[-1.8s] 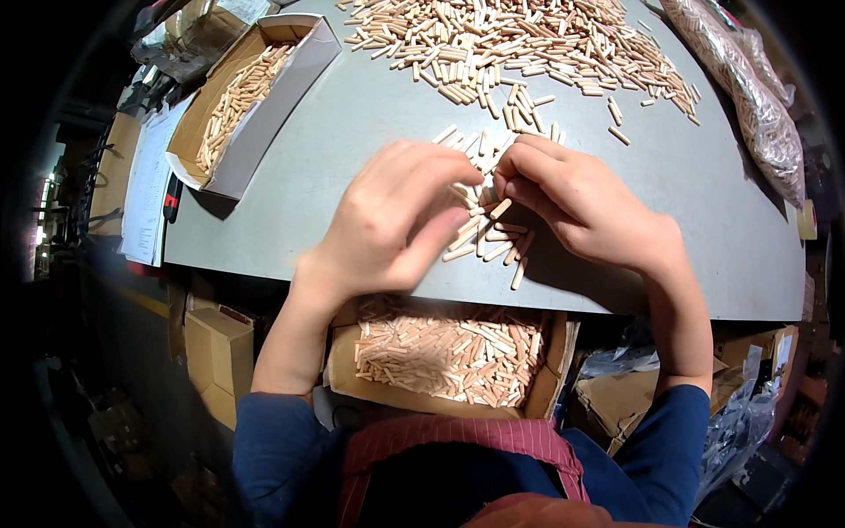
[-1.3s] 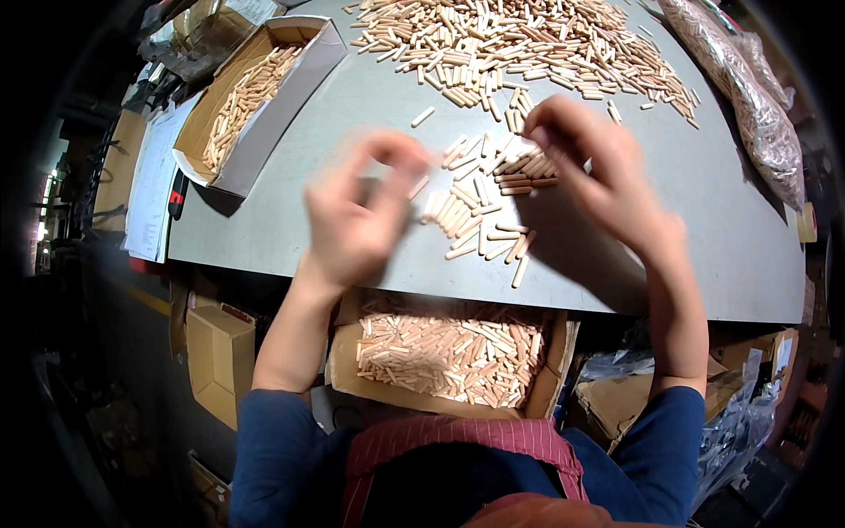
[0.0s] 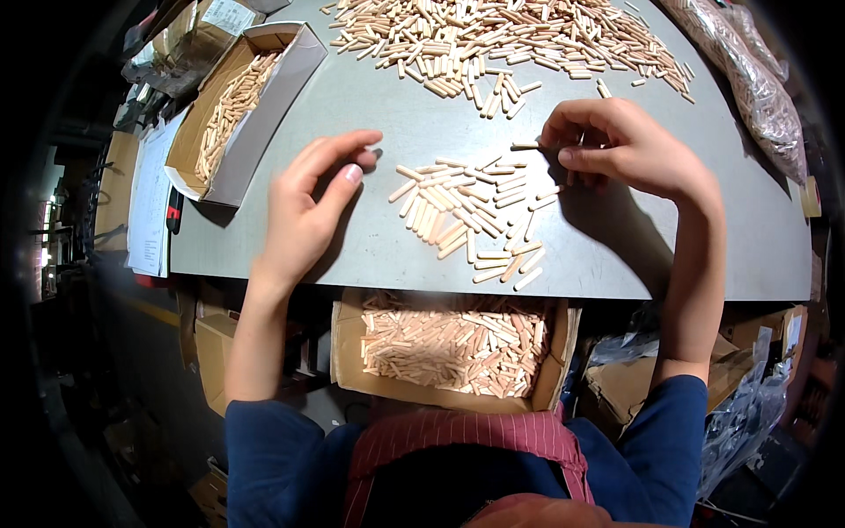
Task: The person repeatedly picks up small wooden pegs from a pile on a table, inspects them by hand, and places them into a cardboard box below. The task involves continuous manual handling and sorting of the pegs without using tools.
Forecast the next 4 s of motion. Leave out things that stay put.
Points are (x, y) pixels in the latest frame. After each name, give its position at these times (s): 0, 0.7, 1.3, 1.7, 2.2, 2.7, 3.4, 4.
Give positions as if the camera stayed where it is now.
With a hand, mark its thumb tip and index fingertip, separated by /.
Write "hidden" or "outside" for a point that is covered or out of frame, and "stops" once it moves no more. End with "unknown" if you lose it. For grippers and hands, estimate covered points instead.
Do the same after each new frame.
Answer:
first bunch of wooden pegs: (469, 211) (469, 211) (467, 238) (460, 249) (460, 249) (460, 249) (487, 272) hidden
single wooden peg: hidden hidden hidden hidden hidden (480, 202) (512, 124) (505, 142)
left hand: (356, 171)/(375, 141) (354, 176)/(374, 151) (432, 186)/(469, 176) (411, 162)/(441, 151) (412, 160)/(442, 151) (411, 163)/(444, 149) (508, 260)/(548, 237) (480, 132)/(480, 119)
right hand: (565, 160)/(552, 148) (543, 161)/(525, 152) (525, 191)/(500, 176) (517, 203)/(499, 184) (502, 187)/(501, 177) (509, 200)/(501, 187) (529, 131)/(535, 119) (522, 148)/(523, 134)

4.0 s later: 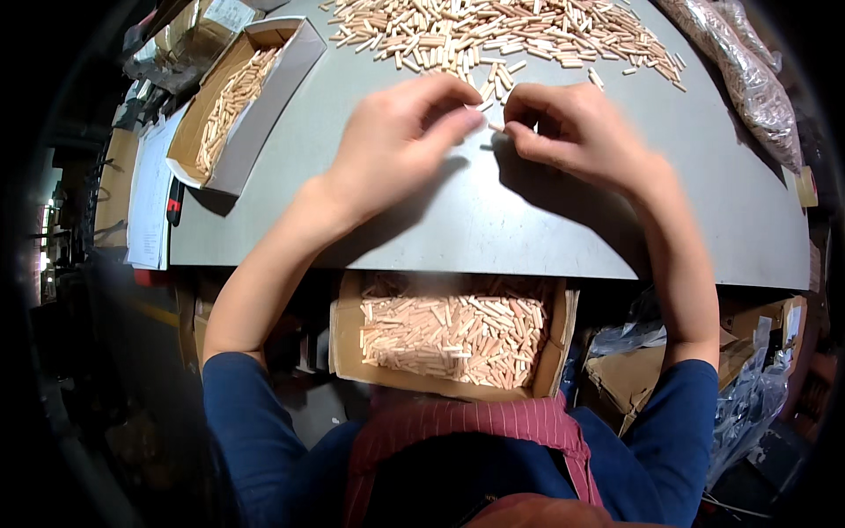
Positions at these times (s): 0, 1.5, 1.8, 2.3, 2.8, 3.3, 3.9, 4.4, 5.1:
single wooden peg: (498, 128) (489, 112) (486, 120) (482, 132) (483, 123) (481, 133) (480, 136) (489, 105) (485, 119)
left hand: (473, 118)/(473, 106) (473, 111)/(473, 109) (476, 117)/(470, 116) (480, 128)/(471, 129) (473, 120)/(467, 118) (470, 130)/(464, 128) (472, 137)/(468, 136) (483, 98)/(480, 103) (484, 117)/(471, 118)
right hand: (515, 133)/(515, 121) (492, 128)/(497, 117) (490, 136)/(500, 130) (492, 147)/(501, 142) (492, 134)/(497, 130) (496, 152)/(496, 141) (503, 173)/(496, 152) (503, 130)/(505, 120) (503, 146)/(503, 134)

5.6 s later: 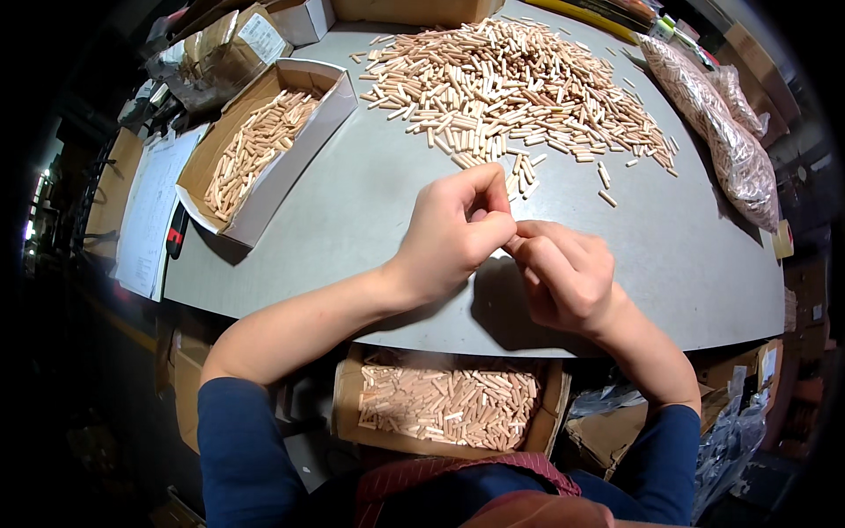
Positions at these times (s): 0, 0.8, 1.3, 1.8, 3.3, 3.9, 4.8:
single wooden peg: (514, 231) (241, 100) hidden hidden hidden hidden hidden
second bunch of wooden pegs: hidden (525, 160) (500, 172) (512, 213) (523, 257) (512, 289) (497, 289)
left hand: (502, 220)/(500, 220) (237, 70)/(240, 78) (243, 78)/(254, 53) (473, 151)/(473, 108) (520, 288)/(545, 217) (500, 355)/(514, 252) (444, 345)/(411, 222)
right hand: (522, 255)/(517, 241) (582, 137)/(593, 115) (527, 182)/(517, 147) (585, 138)/(547, 128) (590, 127)/(548, 130) (535, 182)/(490, 191) (567, 140)/(533, 143)

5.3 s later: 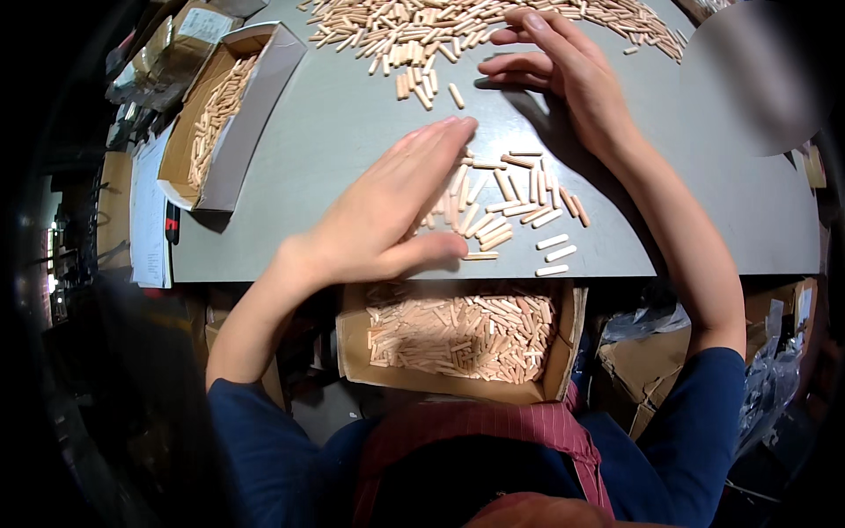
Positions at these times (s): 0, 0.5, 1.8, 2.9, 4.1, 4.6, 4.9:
third bunch of wooden pegs: hidden hidden (435, 32) (436, 129) (457, 147) (441, 171) (445, 175)
left hand: (468, 253)/(467, 119) (559, 157)/(583, 165) (444, 15)/outside (418, 231)/(402, 134) (469, 252)/(462, 128) (352, 160)/(329, 108) (357, 167)/(332, 110)
right hand: (526, 15)/(500, 22) (530, 14)/(497, 42) (560, 7)/(536, 20) (528, 33)/(511, 56) (482, 131)/(470, 54) (470, 214)/(437, 112) (489, 115)/(466, 61)

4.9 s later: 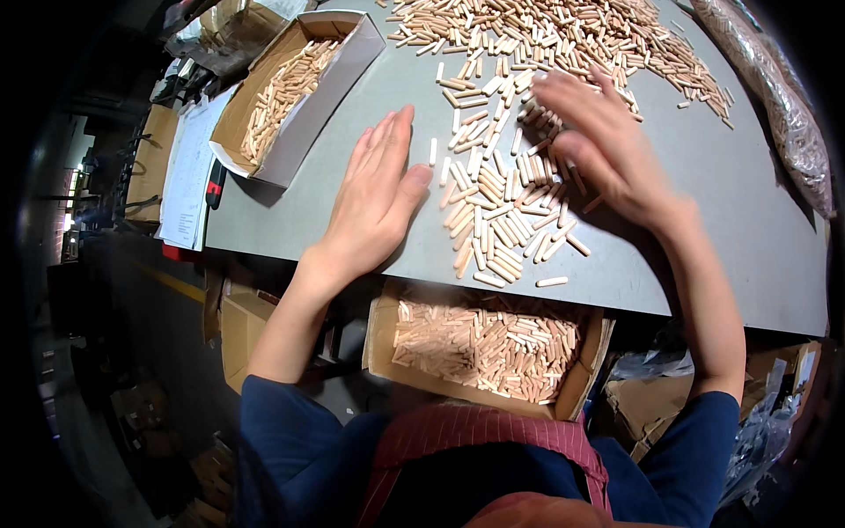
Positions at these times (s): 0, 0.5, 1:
left hand: (426, 171)/(407, 111) (434, 225)/(418, 151) (442, 268)/(447, 208)
right hand: (557, 147)/(542, 92) (614, 79)/(589, 63) (611, 79)/(586, 64)

